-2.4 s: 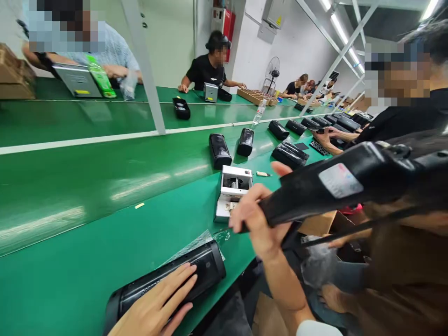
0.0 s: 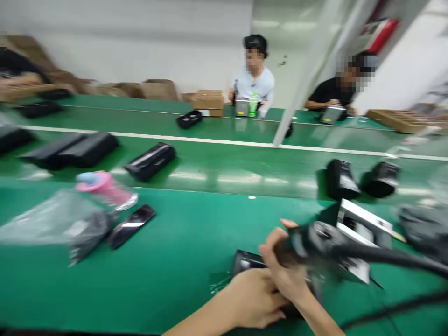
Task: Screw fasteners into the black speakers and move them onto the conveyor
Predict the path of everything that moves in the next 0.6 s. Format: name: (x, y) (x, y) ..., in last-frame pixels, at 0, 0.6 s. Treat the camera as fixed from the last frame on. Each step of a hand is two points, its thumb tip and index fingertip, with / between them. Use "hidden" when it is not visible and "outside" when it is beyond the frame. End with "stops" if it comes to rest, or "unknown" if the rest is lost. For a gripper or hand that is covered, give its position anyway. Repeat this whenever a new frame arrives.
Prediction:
black electric screwdriver: (305, 245) outside
left hand: (284, 325)/(285, 303) (272, 298)/(292, 294)
right hand: (258, 247)/(276, 234) (427, 234)/outside

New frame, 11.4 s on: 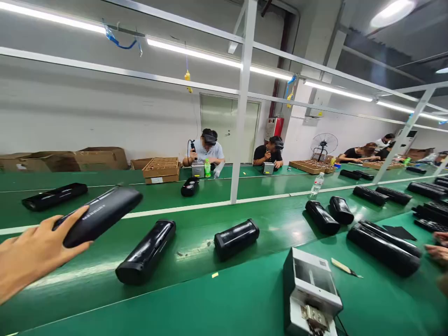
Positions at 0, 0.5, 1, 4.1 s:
black electric screwdriver: hidden outside outside (364, 278)

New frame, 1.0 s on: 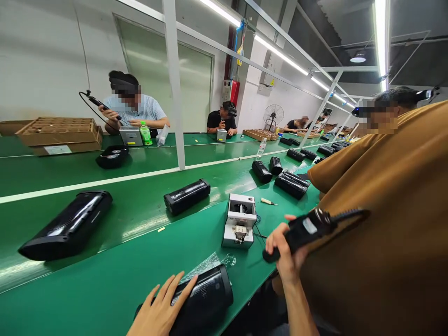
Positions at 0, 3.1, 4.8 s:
black electric screwdriver: (301, 232) (260, 196) hidden
right hand: (274, 232)/(281, 222) (242, 200)/(251, 201) unknown

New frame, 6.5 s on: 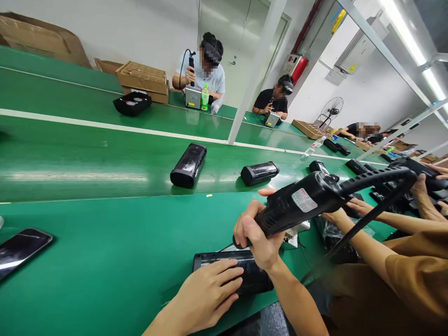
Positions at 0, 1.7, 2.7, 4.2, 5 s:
black electric screwdriver: (290, 206) (427, 254) (330, 209) hidden (353, 209)
black speaker: (233, 274) (233, 268) (236, 269) (239, 269) (219, 257)
left hand: (238, 293)/(244, 283) (234, 279)/(245, 276) (238, 295)/(248, 275) (235, 294)/(250, 264) (217, 272)/(232, 248)
right hand: (246, 214)/(260, 197) (350, 240)/(376, 223) (262, 215)/(280, 191) unknown

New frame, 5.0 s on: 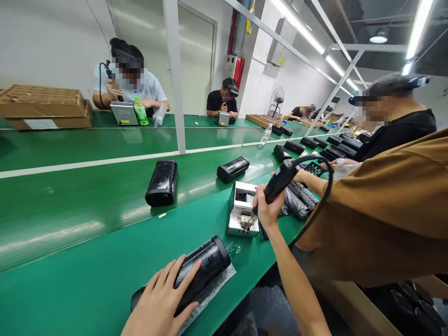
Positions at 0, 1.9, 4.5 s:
black electric screwdriver: (278, 183) (290, 236) (345, 232)
left hand: (185, 295)/(197, 262) (191, 292)/(201, 262) (182, 278)/(190, 261)
right hand: (260, 186)/(269, 184) (273, 240)/(277, 219) (267, 226)/(278, 211)

